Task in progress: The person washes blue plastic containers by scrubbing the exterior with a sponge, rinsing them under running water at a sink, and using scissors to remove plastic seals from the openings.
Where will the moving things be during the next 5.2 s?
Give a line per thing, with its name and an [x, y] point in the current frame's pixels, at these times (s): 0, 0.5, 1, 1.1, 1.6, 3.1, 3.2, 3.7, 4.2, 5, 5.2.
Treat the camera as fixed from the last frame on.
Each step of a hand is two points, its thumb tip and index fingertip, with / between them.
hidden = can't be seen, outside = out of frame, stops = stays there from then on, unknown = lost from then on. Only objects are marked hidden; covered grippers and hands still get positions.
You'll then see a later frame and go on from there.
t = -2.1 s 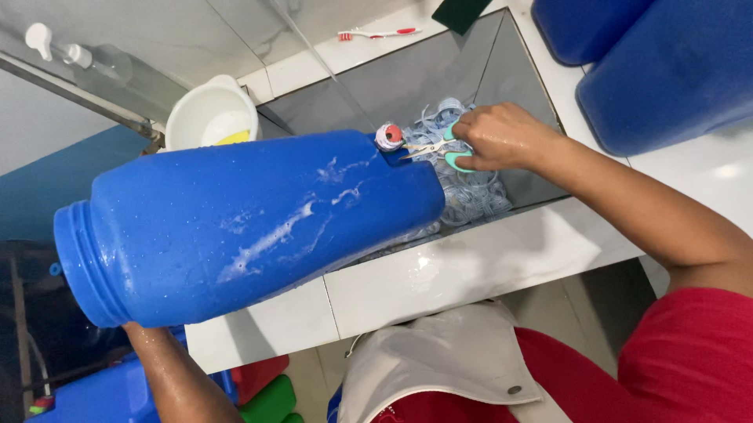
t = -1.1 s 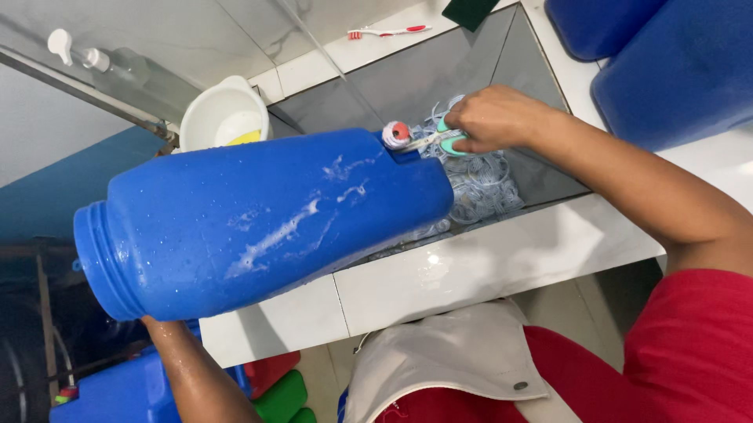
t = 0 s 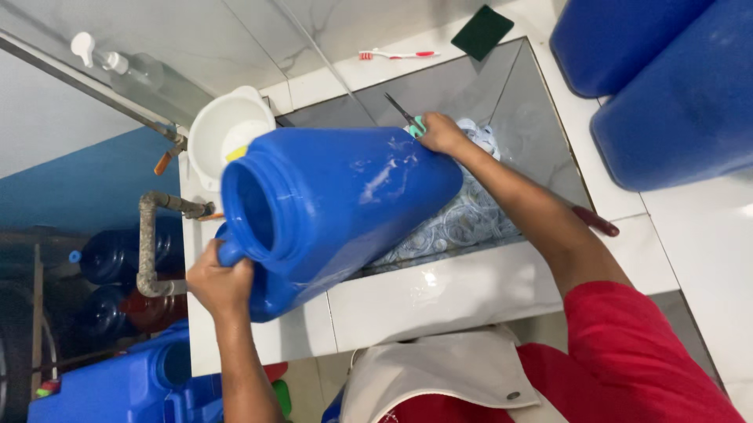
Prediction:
blue plastic water container: [335, 209] [345, 212] [357, 210] [355, 209] [343, 205] [393, 163] [393, 165] [368, 180] [339, 184] [274, 168] [243, 185]
teal-handled scissors: [411, 121] [400, 106] [416, 142] [418, 138] [445, 49] [460, 42] stops
left hand: [246, 247]/[231, 249] [269, 245]/[257, 240] [282, 238]/[272, 229] [273, 243]/[264, 234] [290, 234]/[275, 232] [390, 138]/[375, 116] [395, 141]/[381, 117] [341, 150]/[338, 157] [312, 212]/[325, 216] [246, 298]/[271, 278] [208, 326]/[233, 303]
right hand: [414, 139]/[422, 133] [409, 121]/[412, 122] [420, 148]/[415, 139] [422, 139]/[416, 135] [455, 65]/[466, 52] [307, 83]/[309, 96] [308, 84]/[309, 95] [327, 124]/[329, 117] [306, 158]/[290, 118] [225, 47]/[240, 9] [235, 47]/[254, 27]

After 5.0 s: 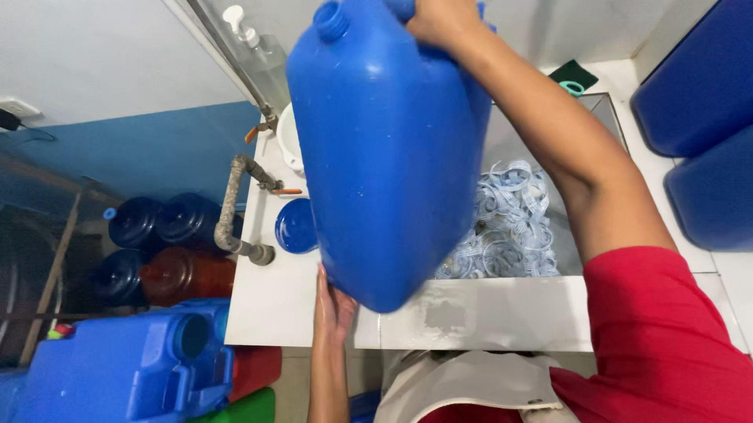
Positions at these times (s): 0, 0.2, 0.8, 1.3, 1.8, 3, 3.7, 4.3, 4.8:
blue plastic water container: [386, 147] [351, 154] [469, 142] [541, 112] [499, 179] [461, 190] [437, 192] [368, 194] [373, 201]
teal-handled scissors: [569, 88] [569, 88] [569, 88] [569, 88] [569, 88] [534, 89] [499, 85] stops
dark green scouring pad: [573, 75] [573, 75] [573, 75] [573, 75] [573, 75] [573, 75] [586, 93] hidden hidden
left hand: [316, 261]/[337, 252] [273, 277]/[294, 266] [332, 153]/[310, 127] [598, 5]/outside [473, 170]/[456, 151] [449, 195]/[430, 186] [371, 204]/[365, 173] [307, 236]/[292, 212] [305, 240]/[294, 217]
right hand: [389, 32]/[411, 7] [392, 36]/[410, 26] [533, 122]/[519, 121] [587, 130]/[574, 133] [493, 151]/[505, 120] [532, 107]/[529, 89] [580, 107]/[578, 74] [432, 169]/[421, 162] [433, 162]/[419, 178]

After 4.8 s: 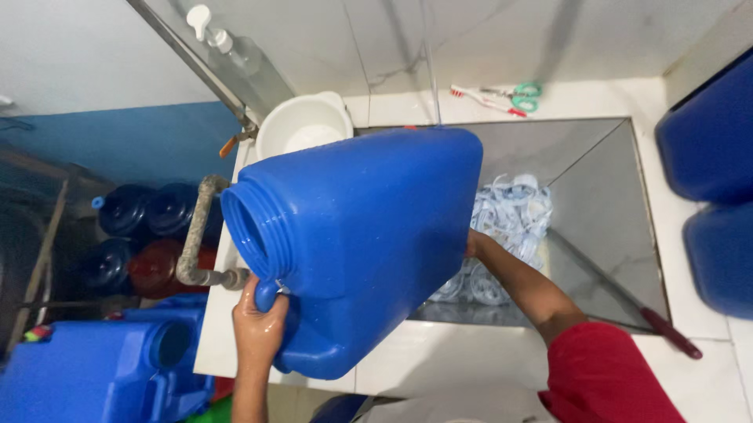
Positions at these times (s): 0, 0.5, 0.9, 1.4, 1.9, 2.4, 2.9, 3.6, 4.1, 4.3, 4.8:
blue plastic water container: [359, 244] [358, 242] [363, 247] [354, 230] [363, 222] [435, 226] [439, 198] [437, 202] [426, 203] [388, 148] [319, 194]
dark green scouring pad: hidden hidden hidden hidden [490, 211] [605, 82] stops
left hand: [283, 294]/[271, 266] [280, 294]/[274, 268] [283, 293]/[277, 267] [285, 285]/[279, 260] [305, 267]/[297, 239] [390, 237]/[378, 204] [410, 185]/[403, 163] [421, 157]/[409, 168] [370, 219]/[381, 220] [356, 240]/[377, 239] [240, 324]/[260, 302]
right hand: [433, 178]/[418, 192] [432, 187]/[418, 204] [430, 183]/[414, 199] [453, 173]/[430, 186] [492, 202]/[467, 216] [535, 79]/[555, 50] [417, 98]/[414, 112] [405, 123]/[402, 122] [401, 167]/[403, 125] [348, 91]/[361, 40] [349, 76]/[375, 53]

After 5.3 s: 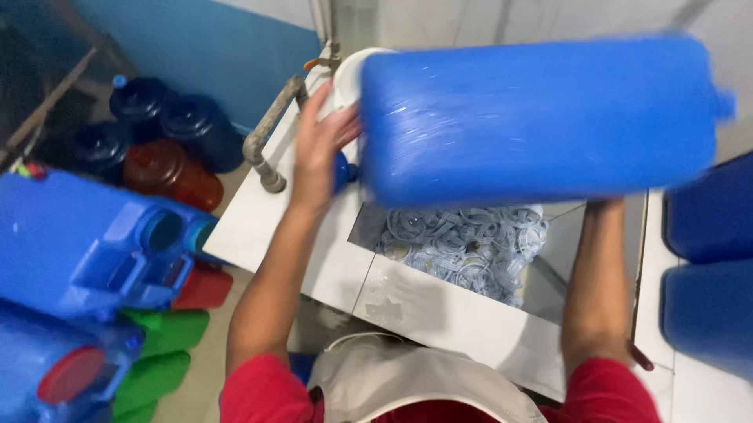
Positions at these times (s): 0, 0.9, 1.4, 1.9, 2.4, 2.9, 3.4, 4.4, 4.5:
blue plastic water container: [535, 120] [614, 162] [593, 162] [602, 174] [607, 177] [583, 163] [587, 162] [573, 209] [565, 211]
small dark blue cap: [352, 173] [352, 173] [352, 173] [352, 173] [352, 173] [352, 173] [352, 173] [509, 124] [512, 124]
thin orange valve lever: hidden [311, 89] [312, 95] [296, 94] [302, 101] [319, 113] stops
left hand: [333, 118]/[330, 88] [303, 75]/[304, 77] [313, 81]/[298, 69] [306, 84]/[285, 74] [319, 104]/[299, 86] [342, 81]/[348, 69] [418, 150]/[423, 135] [514, 115]/[517, 110] [517, 111]/[520, 110]
right hand: [541, 101]/[547, 105] [517, 179]/[516, 181] [513, 181]/[513, 181] [514, 180]/[515, 179] [517, 181]/[519, 178] [525, 172]/[528, 167] [572, 200]/[579, 193] [548, 202]/[567, 182] [530, 202]/[550, 179]

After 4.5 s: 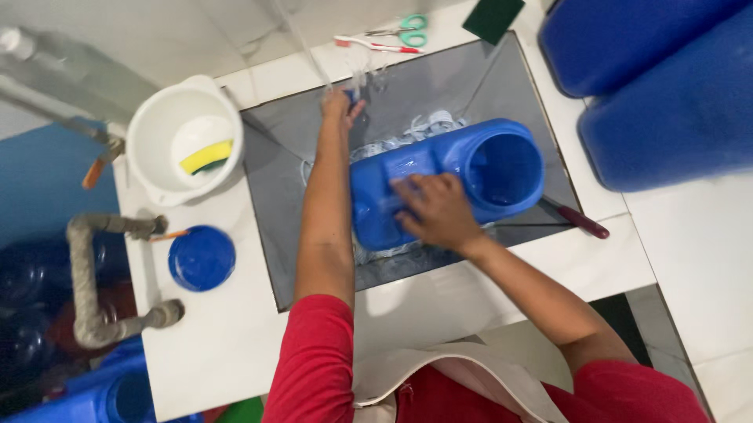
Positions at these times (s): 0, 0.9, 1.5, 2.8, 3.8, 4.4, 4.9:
blue plastic water container: [445, 182] [430, 227] [427, 262] [434, 248] stops
large round blue lid: [201, 258] [201, 258] [201, 258] [329, 133] [300, 88] [326, 65] [434, 78]
small dark blue cap: [351, 98] [326, 226] [331, 268] [395, 273] stops
orange tap handle: [94, 173] [94, 173] [94, 173] [94, 173] [94, 173] [120, 183] [112, 170]
left hand: [344, 83]/[346, 79] [314, 209]/[319, 203] [346, 245]/[334, 221] [305, 131]/[309, 128] [291, 145]/[297, 130] [142, 164]/[100, 173] [142, 142]/[96, 153]
right hand: [403, 213]/[401, 181] [370, 238]/[367, 212] [378, 251]/[378, 227] [288, 74]/[292, 80] [324, 140]/[291, 118] [325, 120]/[304, 114] [455, 63]/[461, 54]

